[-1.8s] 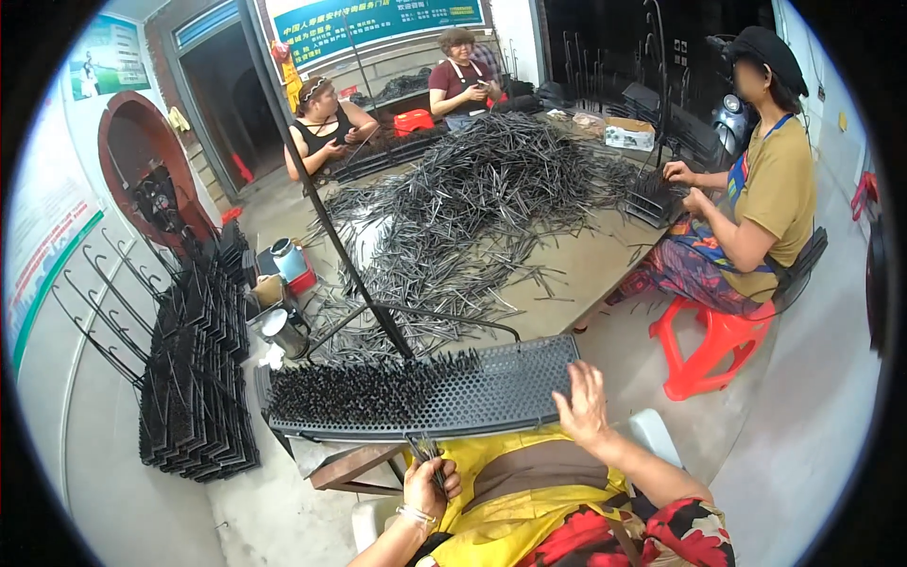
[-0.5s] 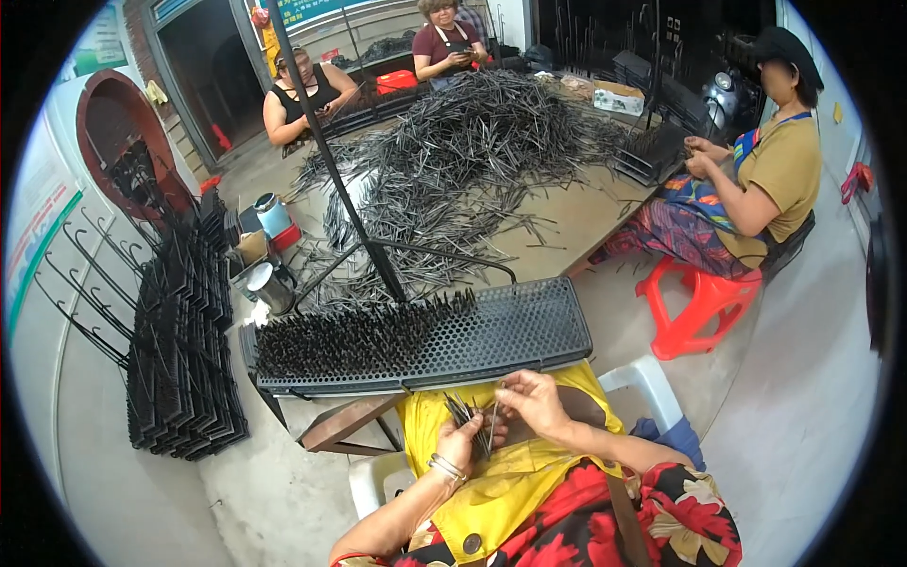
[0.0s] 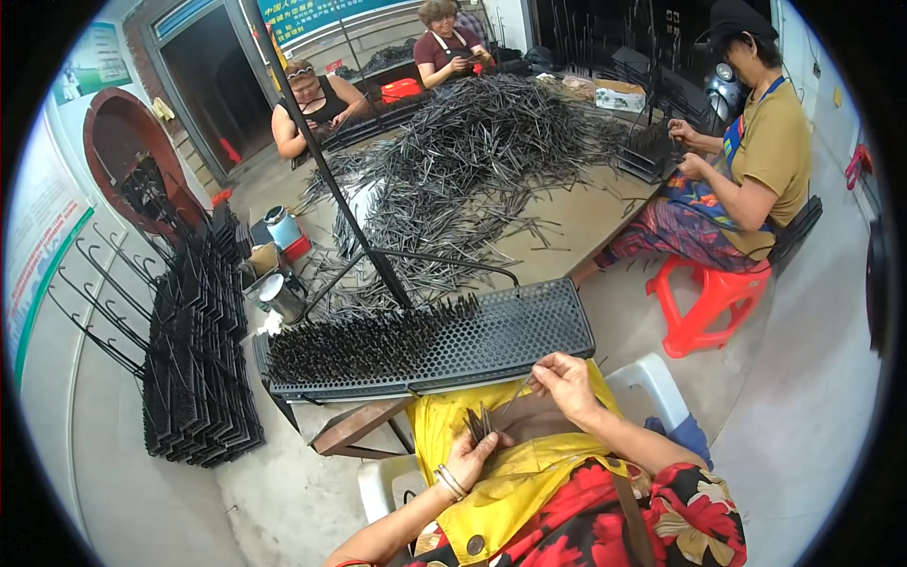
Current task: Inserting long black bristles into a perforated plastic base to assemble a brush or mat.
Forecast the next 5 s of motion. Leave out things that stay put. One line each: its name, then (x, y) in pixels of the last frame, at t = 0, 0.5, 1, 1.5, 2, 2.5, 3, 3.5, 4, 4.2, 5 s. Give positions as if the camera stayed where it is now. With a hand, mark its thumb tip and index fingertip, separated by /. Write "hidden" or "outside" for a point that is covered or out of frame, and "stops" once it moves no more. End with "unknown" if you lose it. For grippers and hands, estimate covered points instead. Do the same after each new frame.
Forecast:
small bundle of black bristles: (479, 427) (456, 401) (450, 399) (451, 399) (455, 398) (449, 399) stops
single black bristle: (516, 397) (511, 351) (479, 299) hidden hidden hidden hidden hidden hidden hidden hidden
single black bristle: hidden hidden hidden hidden hidden hidden (456, 383) (465, 380) (450, 308) hidden hidden
left hand: (495, 435)/(505, 439) (468, 396)/(471, 399) (458, 395)/(466, 390) (460, 394)/(467, 391) (465, 394)/(474, 391) (459, 396)/(466, 388) (463, 395)/(468, 387) (463, 395)/(466, 387) (452, 394)/(457, 386) (455, 394)/(459, 386) (454, 391)/(466, 387)
right hand: (536, 368)/(534, 370) (529, 327)/(527, 325) (487, 285)/(488, 280) (460, 299)/(459, 293) (462, 370)/(462, 366) (450, 295)/(455, 286) (442, 305)/(443, 299) (457, 369)/(457, 362) (455, 292)/(457, 283) (449, 311)/(445, 300) (447, 294)/(449, 287)

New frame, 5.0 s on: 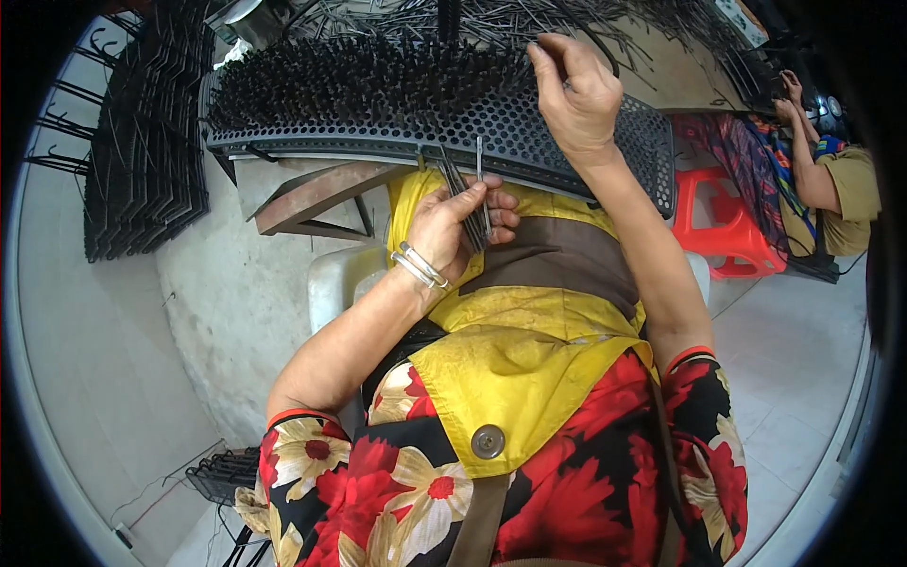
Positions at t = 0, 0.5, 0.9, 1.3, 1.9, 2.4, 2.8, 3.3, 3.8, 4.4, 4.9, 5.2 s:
small bundle of black bristles: (465, 198) (468, 198) (470, 198) (472, 201) (477, 206) (473, 204) (475, 202) (481, 205) (487, 212) (488, 217) (488, 221) (475, 191)
single black bristle: (480, 167) (489, 169) (536, 90) hidden hidden hidden hidden hidden hidden hidden hidden hidden
single black bristle: hidden hidden hidden hidden (508, 193) (520, 67) hidden hidden hidden hidden hidden hidden
left hand: (480, 183)/(496, 183) (488, 182)/(503, 183) (483, 182)/(503, 183) (486, 184)/(508, 185) (493, 182)/(523, 197) (489, 181)/(513, 190) (491, 183)/(519, 193) (495, 186)/(529, 197) (504, 191)/(536, 207) unknown
right hand: (533, 47)/(542, 39) (502, 118)/(502, 100) (559, 67)/(565, 59) (522, 91)/(519, 79) (515, 152)/(510, 136) (533, 52)/(540, 38) (505, 61)/(502, 48) (497, 65)/(489, 52) (497, 153)/(495, 140) (530, 70)/(536, 58) (486, 171)/(482, 151) (514, 121)/(522, 112)

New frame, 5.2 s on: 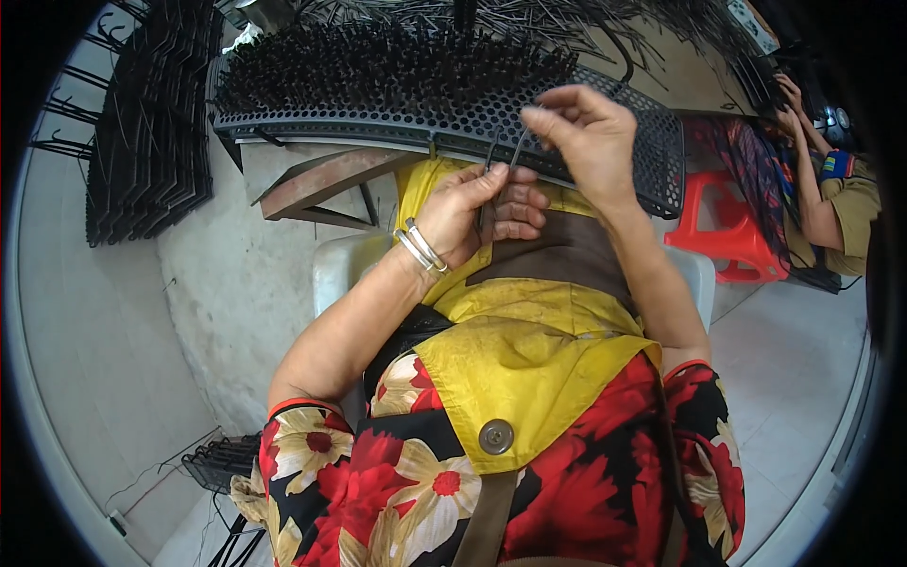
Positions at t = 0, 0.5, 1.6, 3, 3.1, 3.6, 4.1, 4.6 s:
single black bristle: (519, 145) (521, 65) hidden hidden hidden hidden hidden hidden
left hand: (503, 165)/(530, 181) (491, 162)/(515, 174) (499, 174)/(500, 169) (656, 109)/(644, 106) (659, 44)/(646, 37) (506, 60)/(533, 9) (500, 12)/outside (529, 37)/outside
right hand: (528, 112)/(536, 103) (534, 52)/(548, 48) (538, 63)/(547, 48) (664, 98)/(664, 95) (663, 90)/(664, 88) stops

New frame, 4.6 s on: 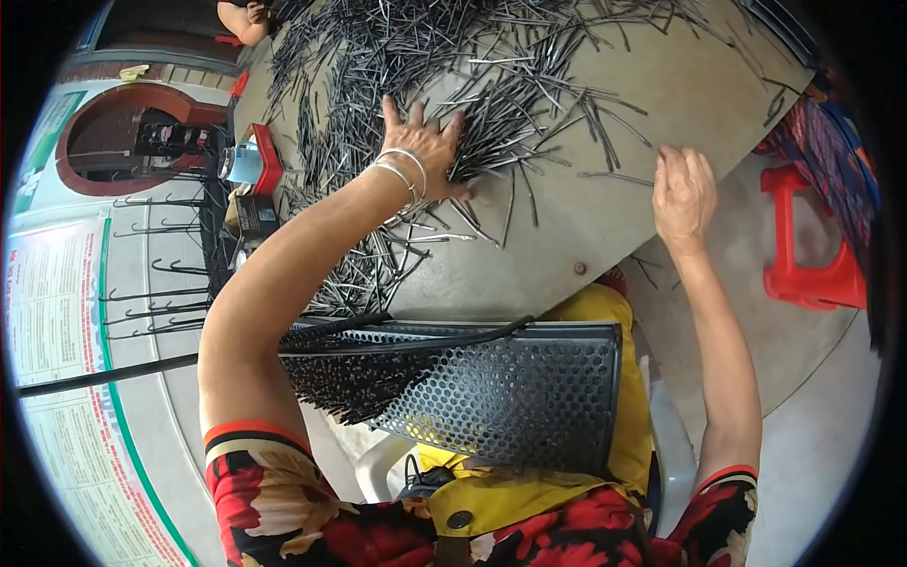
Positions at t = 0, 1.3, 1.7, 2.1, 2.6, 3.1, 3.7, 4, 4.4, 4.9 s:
large bundle of black bristles: (489, 128) (406, 88) (293, 85) (349, 113) (328, 95) (246, 139) (367, 475) (442, 476) (451, 474) (438, 452)
left hand: (463, 193)/(456, 112) (418, 137)/(396, 120) (326, 86)/(311, 85) (338, 150)/(330, 122) (335, 138)/(320, 121) (232, 107)/(240, 105) (381, 492)/(381, 468) (462, 496)/(458, 473) (473, 488)/(470, 467) (452, 458)/(448, 435)
right hand: (664, 158)/(665, 149) (655, 164)/(657, 156) (654, 164)/(655, 156) (654, 166)/(656, 158) (660, 159)/(662, 151) (683, 165)/(679, 167) (425, 504)/(438, 402) (374, 462)/(375, 414) (424, 372)/(419, 368) (433, 412)/(430, 416)

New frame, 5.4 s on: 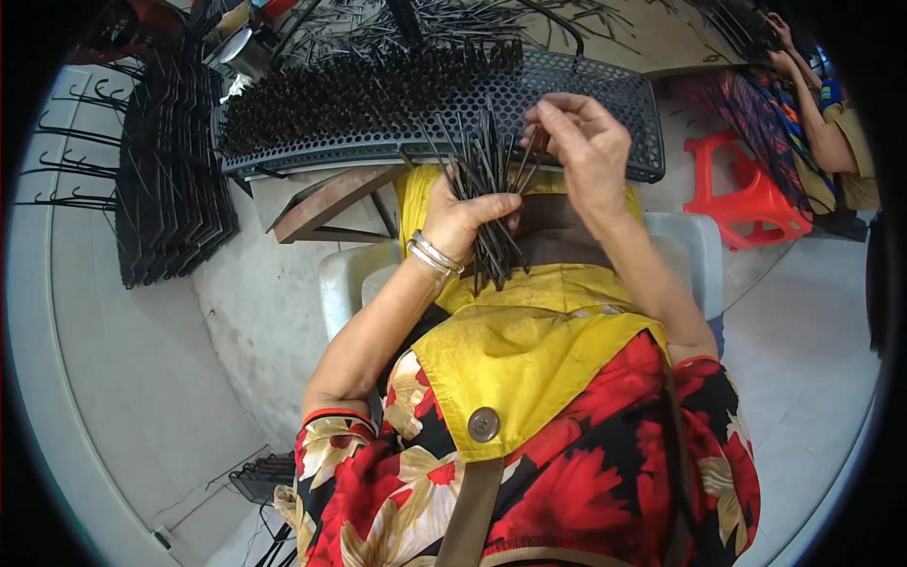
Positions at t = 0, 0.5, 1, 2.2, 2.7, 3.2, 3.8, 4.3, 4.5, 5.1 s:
single black bristle: (526, 159) (538, 159) (523, 52) hidden hidden hidden hidden hidden hidden hidden
left hand: (518, 202)/(507, 177) (506, 200)/(498, 184) (518, 208)/(501, 191) (504, 200)/(488, 181) (506, 202)/(491, 181) (509, 208)/(494, 183) stops
right hand: (542, 110)/(540, 103) (553, 132)/(555, 107) (530, 35)/(540, 14) (546, 42)/(546, 33) (496, 67)/(492, 47) (488, 107)/(488, 95) (517, 35)/(521, 31) (491, 39)/(493, 33) (491, 49)/(491, 42) (495, 126)/(496, 122)

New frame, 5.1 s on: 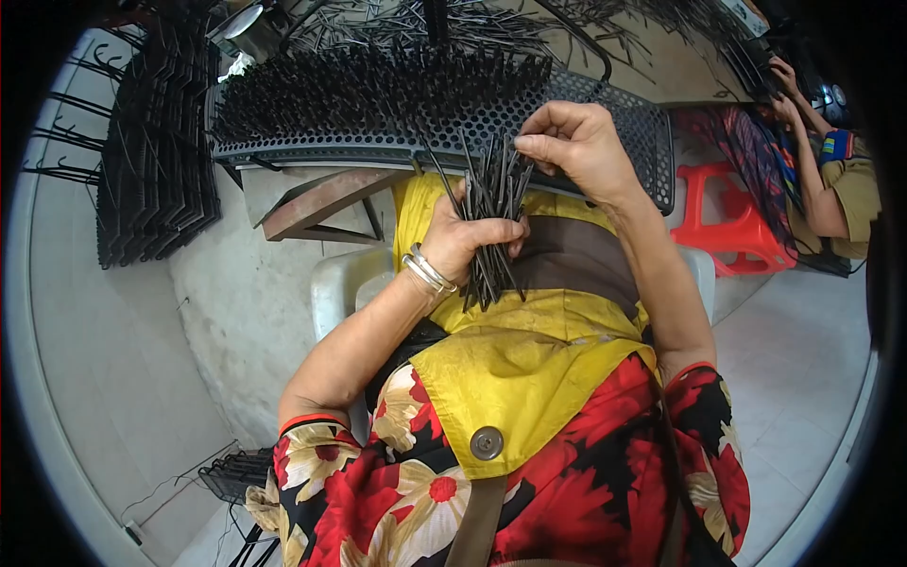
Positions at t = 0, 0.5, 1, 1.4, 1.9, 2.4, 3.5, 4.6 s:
single black bristle: (516, 177) (532, 152) (522, 78) hidden hidden hidden hidden hidden
right hand: (517, 144)/(517, 140) (558, 99)/(558, 98) (539, 55)/(546, 52) (513, 104)/(512, 94) (563, 65)/(565, 59) (501, 105)/(501, 94) (506, 88)/(503, 75) (496, 80)/(503, 73)

